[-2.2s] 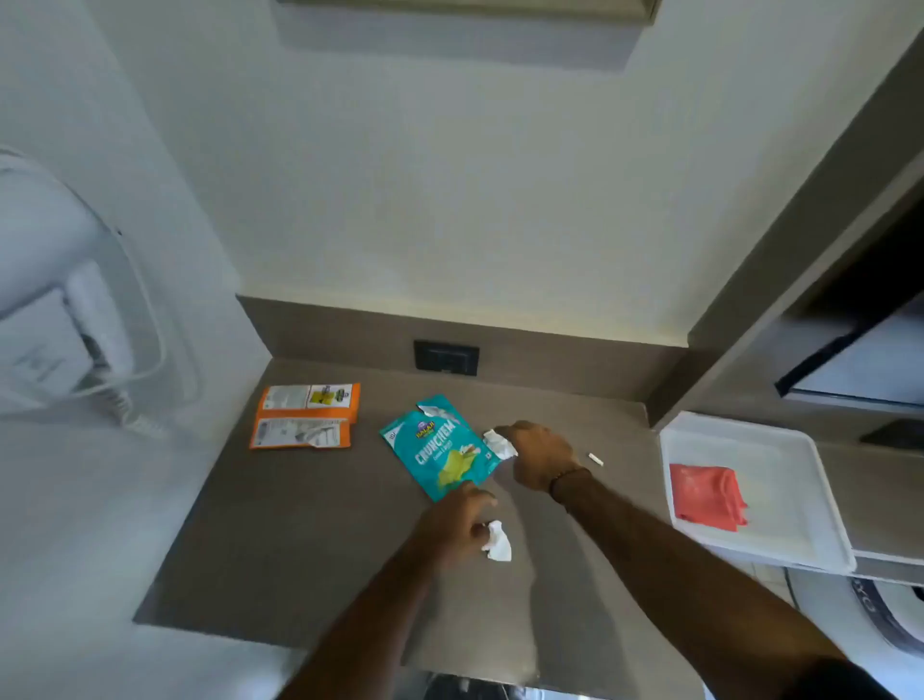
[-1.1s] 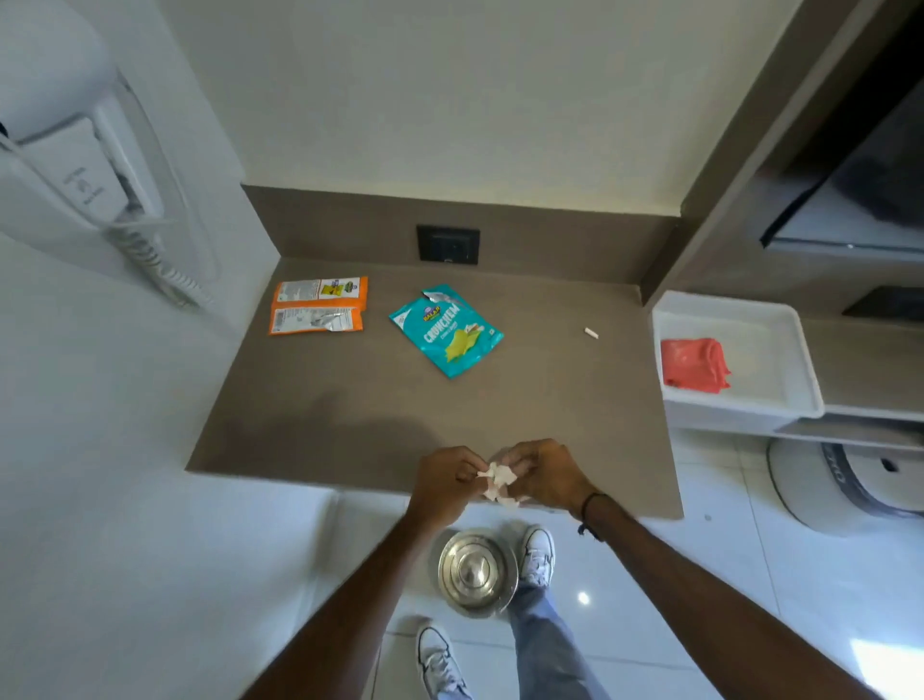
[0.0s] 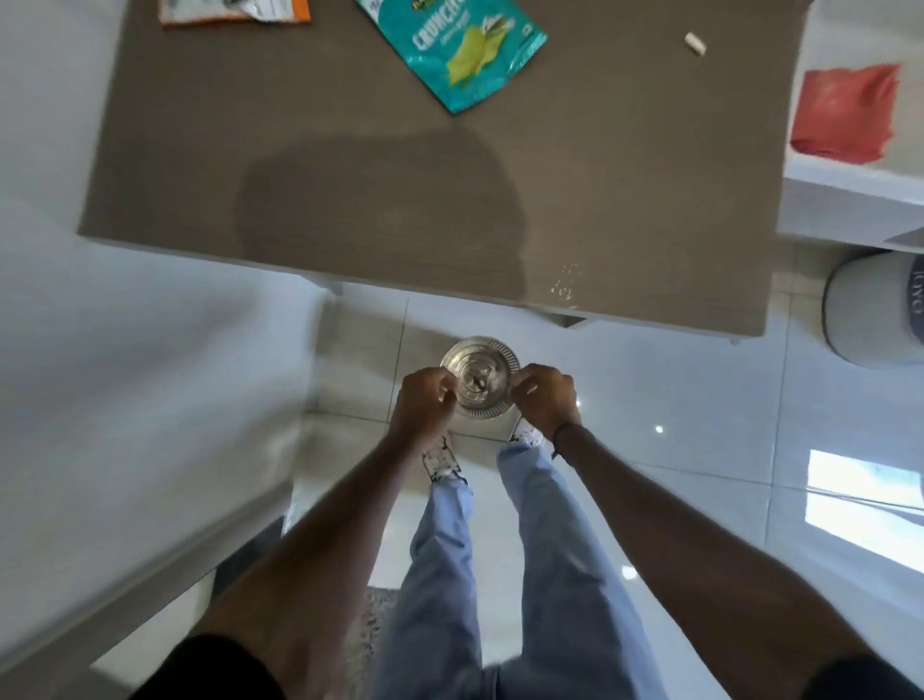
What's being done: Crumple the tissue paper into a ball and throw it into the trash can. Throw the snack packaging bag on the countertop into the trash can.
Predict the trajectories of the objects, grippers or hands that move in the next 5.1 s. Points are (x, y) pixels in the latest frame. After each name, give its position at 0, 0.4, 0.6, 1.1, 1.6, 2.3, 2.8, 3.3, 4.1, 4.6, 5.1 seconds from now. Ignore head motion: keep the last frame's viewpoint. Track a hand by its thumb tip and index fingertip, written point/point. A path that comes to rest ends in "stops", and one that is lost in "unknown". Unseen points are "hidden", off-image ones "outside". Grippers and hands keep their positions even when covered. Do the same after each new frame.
orange snack bag: (235, 10) (235, 10) (235, 10) (235, 10) outside (457, 45) (462, 70) (516, 168) (482, 363) (483, 394) (477, 404)
teal snack bag: (455, 39) (455, 39) (455, 39) (455, 39) (455, 39) (455, 39) (487, 108) (556, 244) (489, 349) (482, 388) (480, 380)
left hand: (445, 397)/(456, 392) (396, 300)/(415, 299) (356, 199)/(378, 204) outside/(197, 14) outside outside (422, 29)/(418, 37) (472, 131)/(488, 105) (439, 383)/(448, 382) (447, 401)/(453, 396) (438, 414)/(442, 401)
right hand: (519, 391)/(508, 389) (491, 285)/(490, 291) (479, 178)/(476, 187) outside outside (471, 6)/(500, 8) (506, 30)/(509, 28) (572, 170)/(565, 158) (529, 387)/(521, 391) (512, 406)/(505, 396) (516, 415)/(509, 406)

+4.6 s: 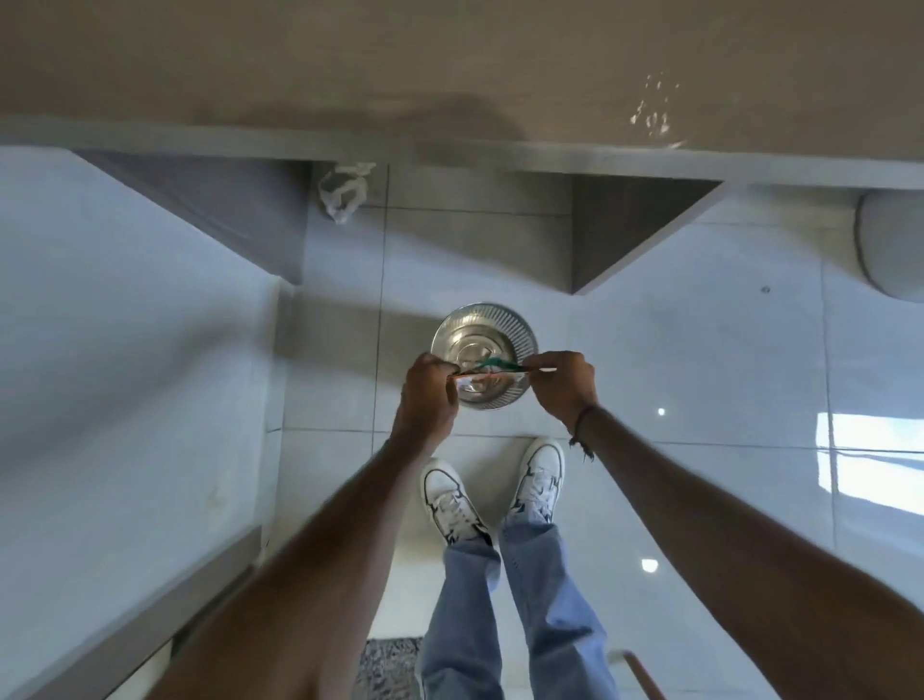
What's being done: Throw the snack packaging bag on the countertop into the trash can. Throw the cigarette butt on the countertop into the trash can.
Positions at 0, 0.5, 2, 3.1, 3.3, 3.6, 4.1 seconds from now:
left hand: (448, 382)/(455, 375) (442, 387)/(445, 369) outside (475, 7)/outside outside outside outside
right hand: (538, 378)/(525, 367) (565, 376)/(550, 365) outside (700, 107)/(690, 103) outside outside outside

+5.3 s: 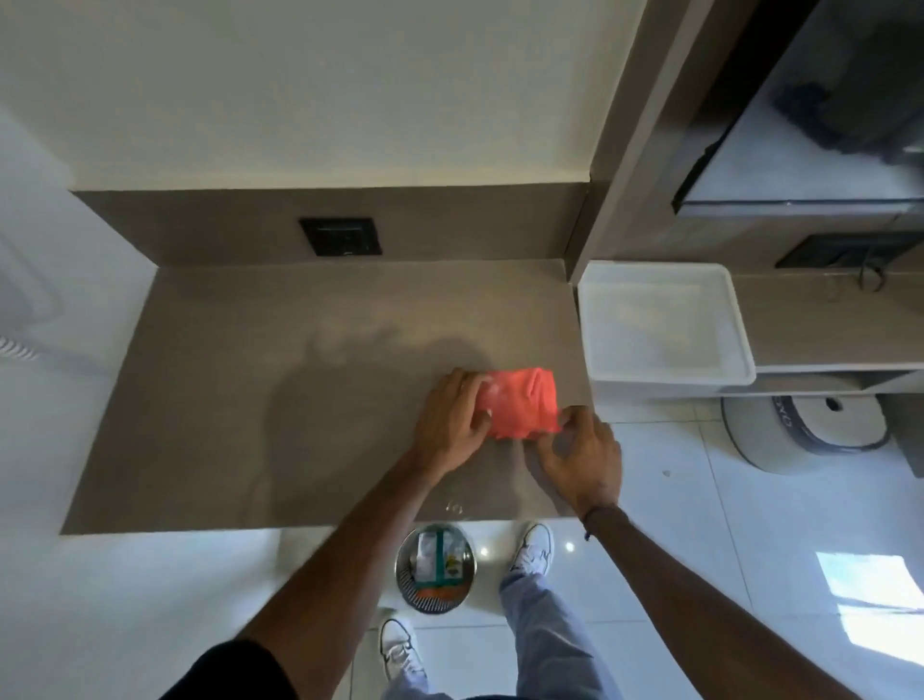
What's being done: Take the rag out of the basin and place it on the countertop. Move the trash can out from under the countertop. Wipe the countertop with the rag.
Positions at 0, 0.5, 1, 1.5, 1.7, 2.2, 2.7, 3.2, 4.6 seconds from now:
folded red rag: (518, 403) (524, 401) (524, 401) (524, 401) (524, 401) (524, 401) (515, 386) (495, 470) (465, 476)
round metal trash can: (435, 569) (435, 569) (433, 567) (424, 609) (421, 645) (407, 610) (401, 594) (409, 576) (403, 581)
left hand: (482, 423)/(484, 394) (394, 583)/(396, 584) (410, 594)/(400, 592) (392, 641)/(381, 641) (388, 685)/(382, 674) (370, 638)/(361, 614) (378, 616)/(355, 612) (381, 601)/(363, 594) (364, 601)/(356, 586)
right hand: (538, 444)/(556, 437) (449, 595)/(465, 582) (457, 589)/(475, 588) (457, 636)/(465, 638) (469, 674)/(472, 687) (493, 551)/(498, 534) (494, 429)/(493, 378) (461, 514)/(461, 476) (511, 535)/(514, 555)

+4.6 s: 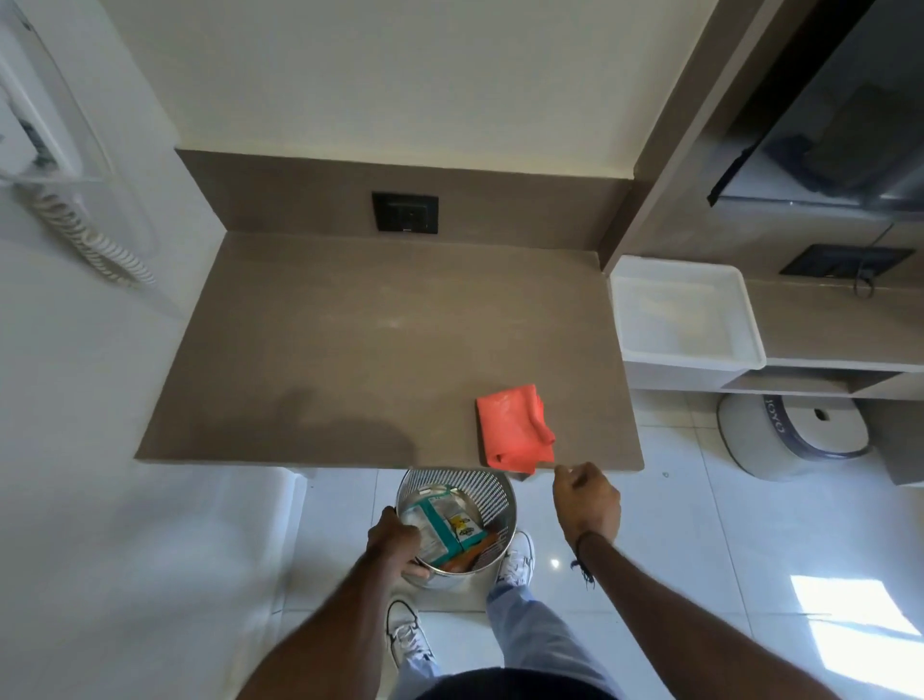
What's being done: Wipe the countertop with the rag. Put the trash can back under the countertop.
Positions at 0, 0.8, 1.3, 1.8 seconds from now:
round metal trash can: (455, 520) (452, 540) (446, 549) (439, 572)
left hand: (416, 537)/(407, 526) (424, 548)/(423, 544) (414, 589)/(422, 569) (432, 520)/(445, 505)
right hand: (560, 476)/(561, 494) (482, 530)/(489, 540) (479, 559)/(478, 557) (488, 535)/(478, 526)

